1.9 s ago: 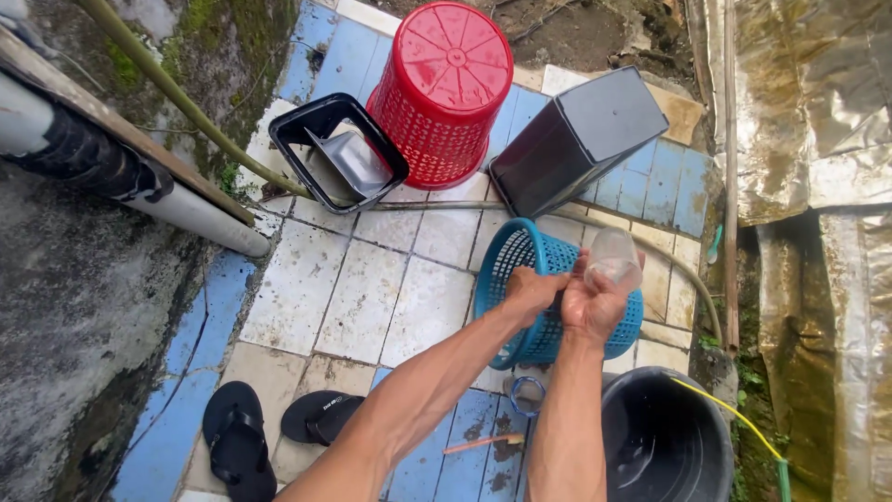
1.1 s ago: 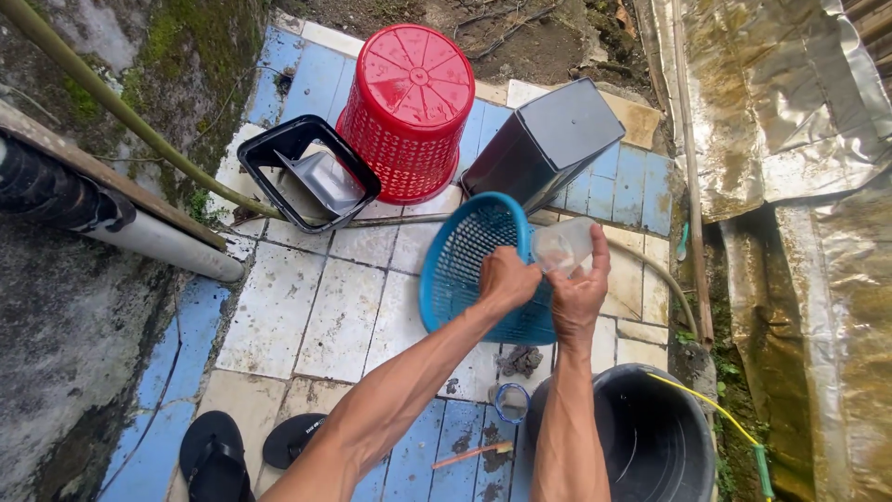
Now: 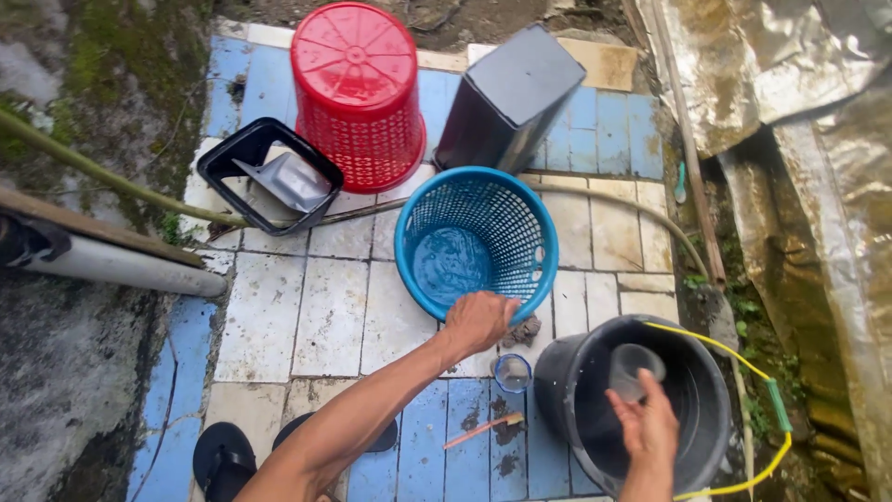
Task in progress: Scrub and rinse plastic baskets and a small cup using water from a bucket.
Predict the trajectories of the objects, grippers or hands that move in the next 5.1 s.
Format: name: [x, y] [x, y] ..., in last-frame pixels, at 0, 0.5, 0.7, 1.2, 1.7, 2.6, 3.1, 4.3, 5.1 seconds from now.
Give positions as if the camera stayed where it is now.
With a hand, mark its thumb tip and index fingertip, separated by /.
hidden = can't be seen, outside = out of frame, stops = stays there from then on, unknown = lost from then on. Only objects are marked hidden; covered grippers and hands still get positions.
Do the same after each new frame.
blue plastic basket: [475, 247] [469, 247] [468, 247] [473, 251] [478, 245] [481, 256] [504, 279] [509, 225] [454, 267]
clear plastic scoop cup: [636, 371] [589, 383] [609, 374] [576, 260] [549, 208] [503, 261] [620, 368] hidden [614, 408]
left hand: [515, 306]/[503, 314] [546, 294]/[523, 299] [556, 294]/[534, 267] [543, 241]/[540, 243] [481, 203]/[473, 206] [414, 236]/[400, 221] [453, 261]/[451, 245] [442, 276]/[439, 280] [384, 287]/[379, 294]
right hand: [647, 372]/[641, 370] [577, 383]/[604, 379] [621, 382]/[614, 378] [572, 267]/[609, 264] [531, 216]/[586, 199] [482, 286]/[521, 242] [623, 369]/[651, 369] [585, 366]/[600, 364] [478, 417]/[474, 431]

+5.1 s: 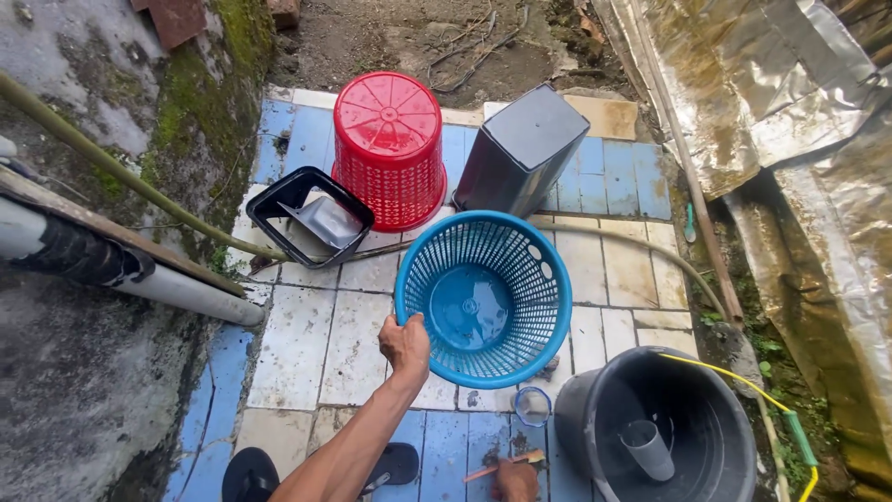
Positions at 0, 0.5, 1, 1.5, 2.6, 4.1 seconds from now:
clear plastic scoop cup: [647, 449] [647, 449] [647, 449] hidden hidden [647, 340]
orange toothbrush: [503, 466] [539, 433] [546, 306] [572, 299] [576, 367] [542, 365]
left hand: [418, 313]/[413, 319] [418, 312]/[416, 327] [431, 311]/[406, 307] [503, 298]/[487, 277] [604, 323]/[597, 328] [590, 315]/[585, 326]
right hand: [503, 455]/[498, 470] [514, 464]/[520, 466] [557, 324]/[542, 330] [587, 304]/[558, 327] [632, 442]/[665, 428] [621, 360]/[655, 328]

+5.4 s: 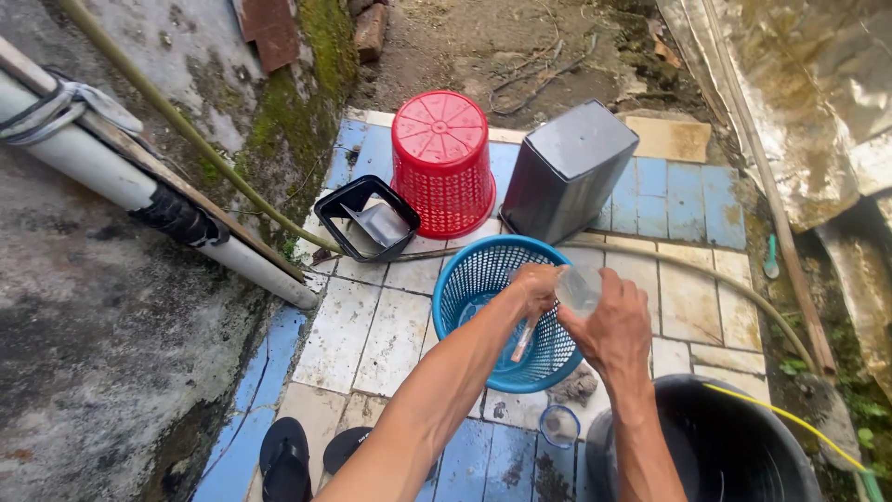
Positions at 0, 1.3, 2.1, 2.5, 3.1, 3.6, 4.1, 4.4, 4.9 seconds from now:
clear plastic scoop cup: [578, 290] [530, 284] [535, 293] [529, 282] [542, 281] [540, 258] [664, 311] [711, 407] [646, 409]
orange toothbrush: [525, 336] [492, 340] [494, 324] [513, 331] [525, 349] [536, 365] [537, 355] [551, 375] [585, 363]
left hand: [564, 271]/[566, 280] [520, 252]/[517, 273] [530, 256]/[521, 262] [510, 247]/[510, 263] [517, 271]/[529, 297] [554, 289]/[560, 303] [554, 280]/[553, 303] [562, 291]/[564, 313] [571, 301]/[582, 311]
right hand: [561, 309]/[600, 277] [567, 274]/[548, 277] [548, 288]/[538, 282] [555, 285]/[544, 281] [543, 295]/[539, 291] [545, 274]/[545, 265] [657, 330]/[647, 333] [712, 427]/[701, 425] [604, 375]/[610, 371]

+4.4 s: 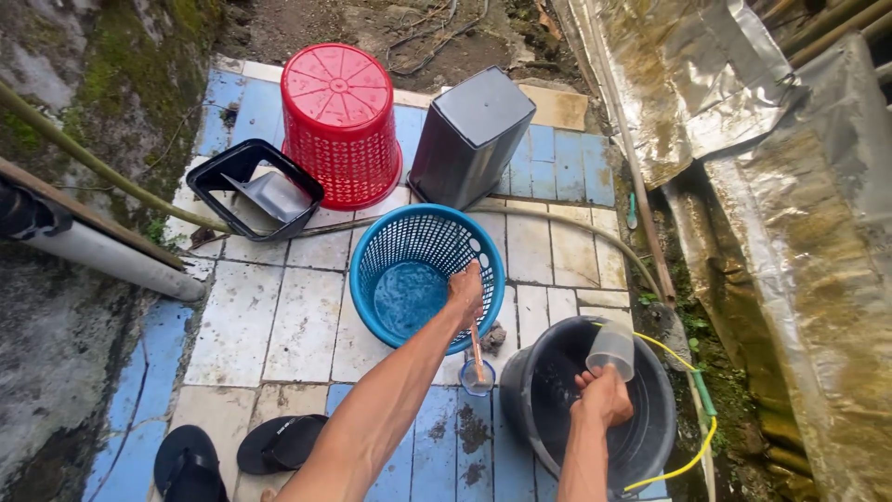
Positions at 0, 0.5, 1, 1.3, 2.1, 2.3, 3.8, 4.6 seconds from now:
clear plastic scoop cup: [612, 350] [575, 363] stops
orange toothbrush: [475, 342] [506, 327] [533, 319] [526, 319] [570, 327] [574, 310] [530, 286] [477, 306]
small blue-rimmed cup: [477, 376] [477, 376] [483, 370] [486, 367] [531, 347] [550, 334] [485, 300] [463, 291]
left hand: [478, 259]/[482, 280] [489, 269]/[500, 278] [507, 369]/[509, 359] [478, 384]/[472, 342] [509, 341]/[508, 332] [522, 317]/[523, 303] [469, 262]/[488, 274] [446, 249]/[467, 258]
right hand: [610, 364]/[602, 363] [528, 340]/[531, 333] [537, 339]/[526, 344] [530, 344]/[523, 353] [555, 345]/[555, 353] [553, 330]/[552, 339] [493, 298]/[513, 310] [477, 312]/[484, 332]

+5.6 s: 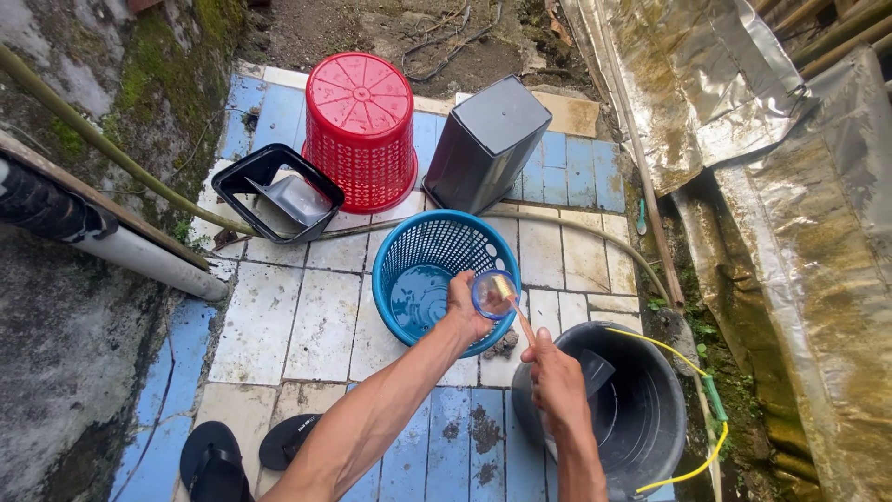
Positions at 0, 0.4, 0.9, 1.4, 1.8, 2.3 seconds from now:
blue plastic basket: [443, 283] [443, 283] [443, 283] [443, 283] [424, 269] [413, 265]
orange toothbrush: [520, 317] [554, 305] [579, 297] [539, 286] [538, 298] [536, 288]
small blue-rimmed cup: [493, 294] [510, 301] [551, 310] [521, 287] stops
left hand: [467, 267]/[500, 279] [489, 286]/[513, 288] [499, 332]/[507, 363] [451, 323]/[452, 346] [422, 318]/[427, 323] [393, 309]/[388, 307]
right hand: [544, 334]/[527, 360] [569, 327]/[544, 342] [568, 317]/[571, 328] [529, 298]/[533, 307] [525, 303]/[526, 317] [531, 287]/[549, 310]

